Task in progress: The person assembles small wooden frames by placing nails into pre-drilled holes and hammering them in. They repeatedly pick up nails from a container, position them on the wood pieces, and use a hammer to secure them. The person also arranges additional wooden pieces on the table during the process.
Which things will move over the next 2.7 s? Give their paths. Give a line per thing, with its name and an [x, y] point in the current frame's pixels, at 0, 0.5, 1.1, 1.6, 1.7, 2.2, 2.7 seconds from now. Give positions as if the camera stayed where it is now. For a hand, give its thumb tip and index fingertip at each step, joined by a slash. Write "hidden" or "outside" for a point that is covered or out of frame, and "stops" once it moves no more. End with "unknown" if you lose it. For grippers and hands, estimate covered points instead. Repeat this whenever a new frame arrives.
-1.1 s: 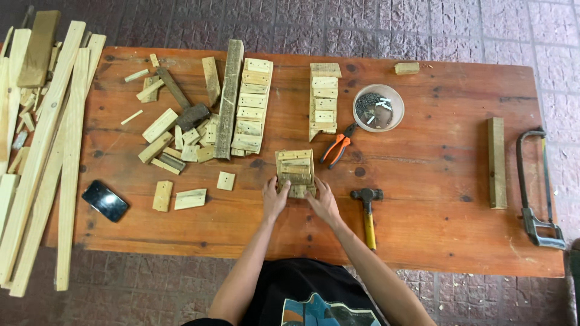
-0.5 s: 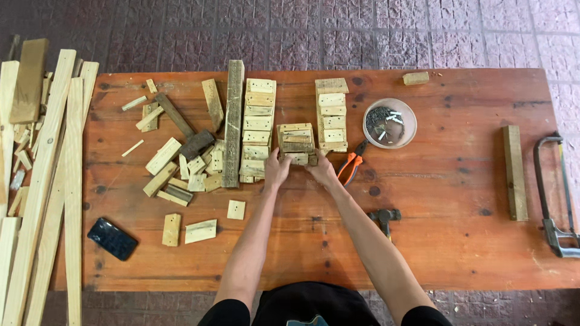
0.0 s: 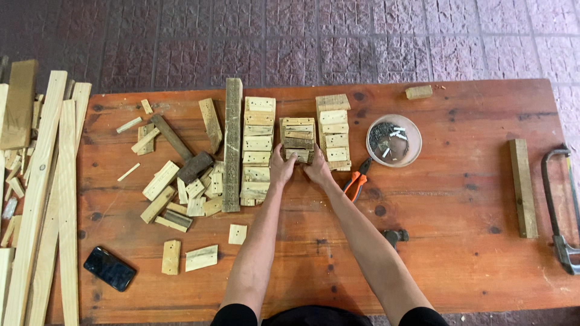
short stack of small drilled wooden blocks: [297, 139] [296, 128] [300, 123] stops
left hand: [296, 153]/[282, 145] [293, 144]/[281, 135] [316, 208]/[313, 198] [370, 236]/[366, 223] [364, 223]/[357, 208] [424, 243]/[422, 238] [443, 249]/[445, 248]
right hand: [301, 165]/[314, 143] [301, 156]/[311, 134] [325, 220]/[320, 205] [388, 215]/[361, 212] [412, 223]/[384, 218] [437, 240]/[427, 237] [451, 237]/[442, 237]

